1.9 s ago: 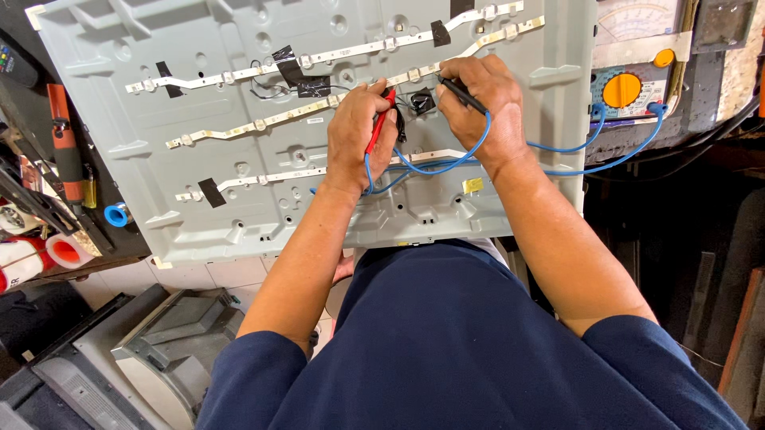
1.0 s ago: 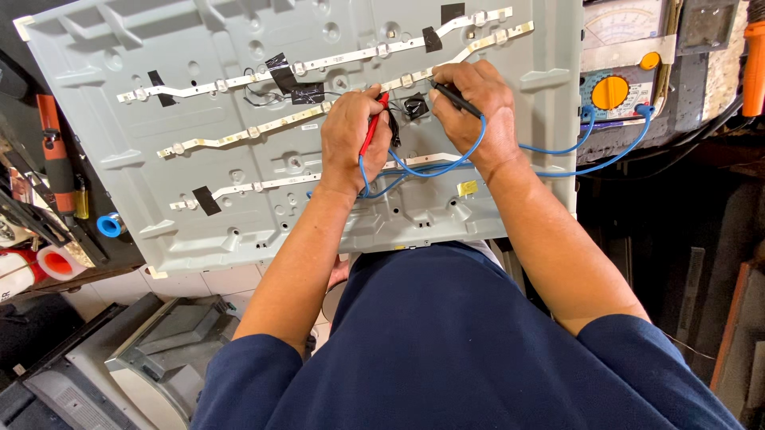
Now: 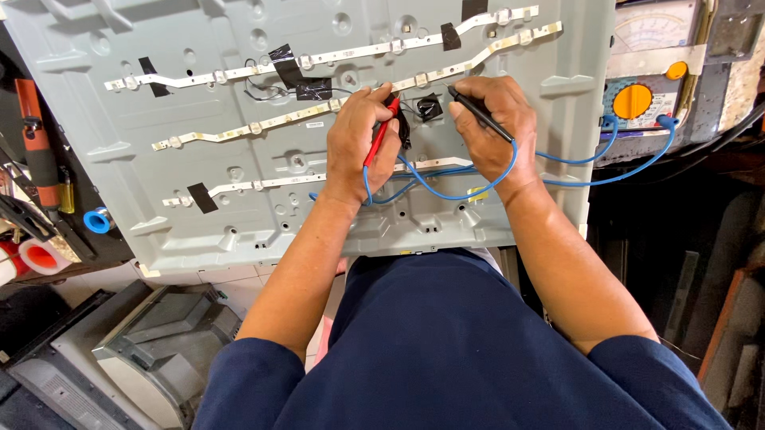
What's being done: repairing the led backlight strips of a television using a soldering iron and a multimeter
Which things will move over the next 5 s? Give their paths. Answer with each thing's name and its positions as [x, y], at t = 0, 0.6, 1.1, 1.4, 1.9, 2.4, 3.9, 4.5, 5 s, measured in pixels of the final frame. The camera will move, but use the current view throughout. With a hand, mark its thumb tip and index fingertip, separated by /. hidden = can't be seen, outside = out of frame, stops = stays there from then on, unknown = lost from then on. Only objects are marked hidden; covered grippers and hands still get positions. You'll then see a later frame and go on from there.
red multimeter probe: [381, 133] [363, 163] [346, 168] [338, 172] [326, 172] [335, 171] [480, 204] stops
black multimeter probe: [482, 115] [470, 126] [470, 122] [470, 119] [469, 117] [476, 128] hidden hidden hidden
yellowed LED backlight strip: [338, 104] [338, 104] [336, 101] [333, 100] [331, 102] [329, 103] [381, 58] [415, 214] [420, 211]
left hand: [389, 121]/[388, 121] [381, 154]/[380, 157] [365, 157]/[366, 156] [359, 160]/[358, 159] [349, 159]/[347, 158] [359, 160]/[353, 154] [398, 97]/[388, 94] [441, 257]/[426, 261] [447, 254]/[435, 256]
right hand: [454, 106]/[457, 89] [444, 103]/[444, 76] [444, 99]/[446, 72] [444, 96]/[446, 73] [442, 95]/[444, 73] [442, 111]/[447, 85] [499, 129]/[498, 107] [489, 171]/[493, 166] [552, 109]/[522, 138]

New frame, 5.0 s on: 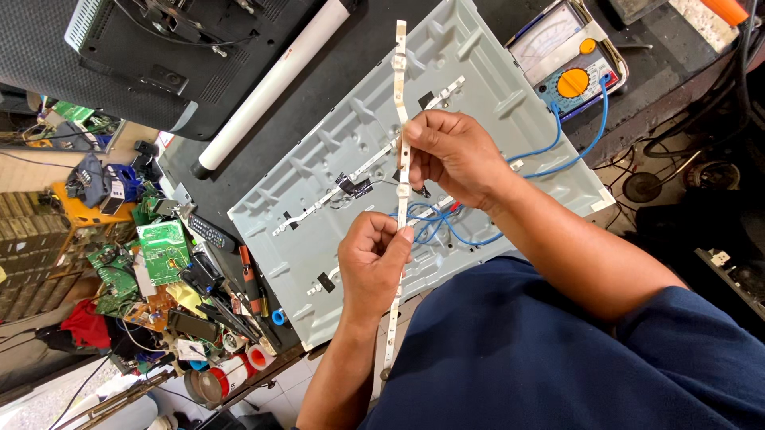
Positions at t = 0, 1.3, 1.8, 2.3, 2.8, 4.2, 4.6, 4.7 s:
yellowed LED backlight strip: [402, 219] [402, 219] [405, 221] [400, 220] [394, 215] [351, 285] [281, 323] [267, 331]
left hand: [405, 229]/[401, 234] [406, 228]/[402, 235] [409, 229]/[404, 233] [398, 204]/[401, 198] [405, 199]/[397, 199] [350, 293]/[355, 303] [282, 330]/[290, 334] [267, 337]/[276, 341]
right hand: [406, 129]/[407, 148] [414, 133]/[411, 147] [414, 133]/[414, 150] [403, 155]/[405, 167] [403, 168]/[400, 174] [479, 310]/[505, 310] [430, 308]/[443, 300] [406, 320]/[410, 312]

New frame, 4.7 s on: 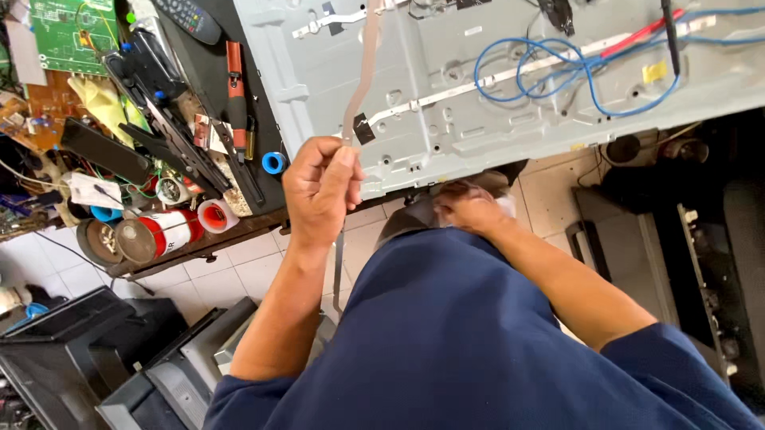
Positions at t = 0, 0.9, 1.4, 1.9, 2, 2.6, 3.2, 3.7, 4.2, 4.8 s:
yellowed LED backlight strip: [347, 143] [391, 172] [389, 164] [394, 163] [394, 165] [394, 186] [391, 162] [355, 170] [329, 193] [320, 214]
yellow-handled pliers: hidden hidden hidden hidden hidden hidden [460, 212] [462, 242] [383, 313] [337, 345]
wooden tool drawer: [412, 201] [453, 206] stops
left hand: [347, 152]/[355, 163] [391, 161]/[394, 168] [393, 156]/[390, 159] [398, 161]/[393, 163] [396, 164]/[392, 165] [399, 179]/[400, 165] [393, 168]/[392, 157] [352, 163]/[358, 148] [323, 202]/[322, 191] [311, 222]/[322, 212]
right hand: [435, 208]/[438, 201] [441, 226]/[442, 223] [493, 170]/[497, 173] [432, 216]/[432, 204] [456, 203]/[456, 196] [489, 160]/[482, 156] [462, 212]/[466, 194] [451, 252]/[448, 211] [400, 310]/[395, 305] [369, 333]/[362, 346]

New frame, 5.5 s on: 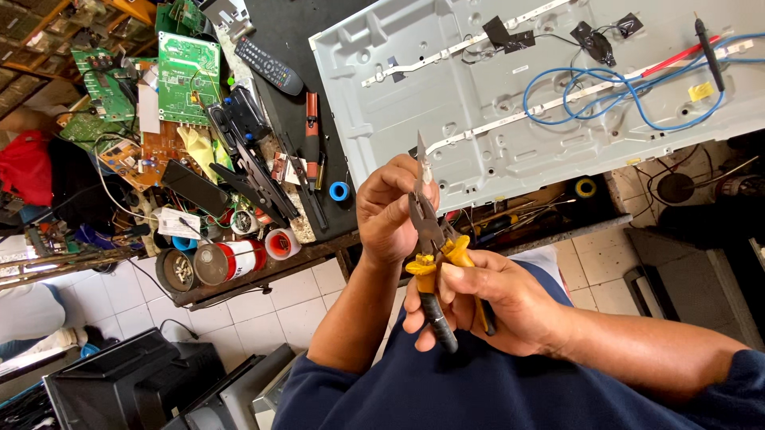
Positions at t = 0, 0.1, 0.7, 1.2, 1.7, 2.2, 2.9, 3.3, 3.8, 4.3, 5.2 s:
yellowed LED backlight strip: [423, 186] [426, 187] [428, 191] [423, 188] [422, 184] [403, 193] [539, 145] [586, 106] [596, 67] [560, 71] [560, 64]
yellow-handled pliers: [439, 258] [441, 258] [440, 259] [439, 256] [449, 252] [559, 231] [528, 212] [631, 153] hidden hidden hidden
left hand: [412, 197]/[416, 195] [415, 197]/[418, 193] [417, 199]/[421, 196] [417, 189]/[420, 189] [424, 193]/[432, 189] [415, 201]/[410, 190] [531, 139]/[537, 156] [626, 94]/[624, 85] [668, 49]/[667, 33] [649, 35]/[650, 21] [640, 35]/[638, 25]
right hand: [450, 274]/[448, 301] [450, 274]/[454, 304] [444, 279]/[415, 303] [443, 278]/[427, 297] [449, 262]/[436, 292] [540, 256]/[547, 249] [514, 231]/[514, 216] [651, 91]/[630, 85] [679, 29]/[661, 33] [665, 19]/[647, 25] [695, 65]/[683, 71]

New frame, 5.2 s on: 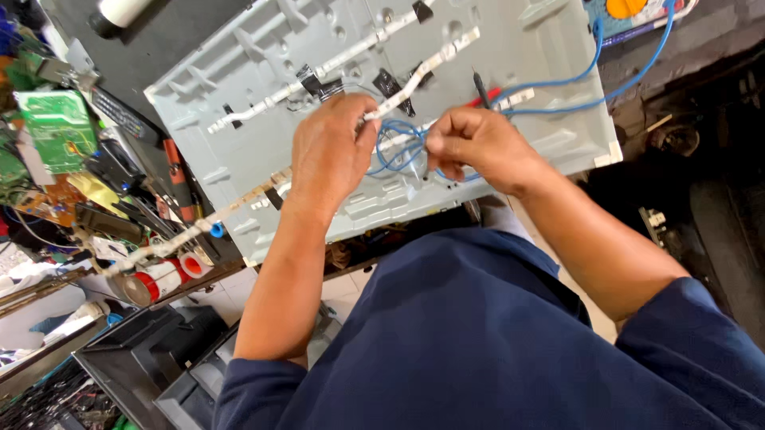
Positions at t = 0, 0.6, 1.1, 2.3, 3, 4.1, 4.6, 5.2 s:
yellowed LED backlight strip: [293, 171] [290, 197] [279, 199] [373, 110] [339, 102] [333, 99] stops
thin metal scraping tool: hidden hidden hidden [506, 98] [450, 84] [443, 72] stops
left hand: [375, 125]/[374, 112] [354, 170]/[355, 162] [340, 164]/[340, 153] [444, 54]/[444, 46] [402, 61]/[392, 51] [387, 49]/[388, 51] stops
right hand: [430, 149]/[430, 148] [417, 209]/[416, 188] [439, 232]/[438, 221] [471, 76]/[471, 63] [418, 69]/[422, 60] [416, 62]/[412, 59] stops

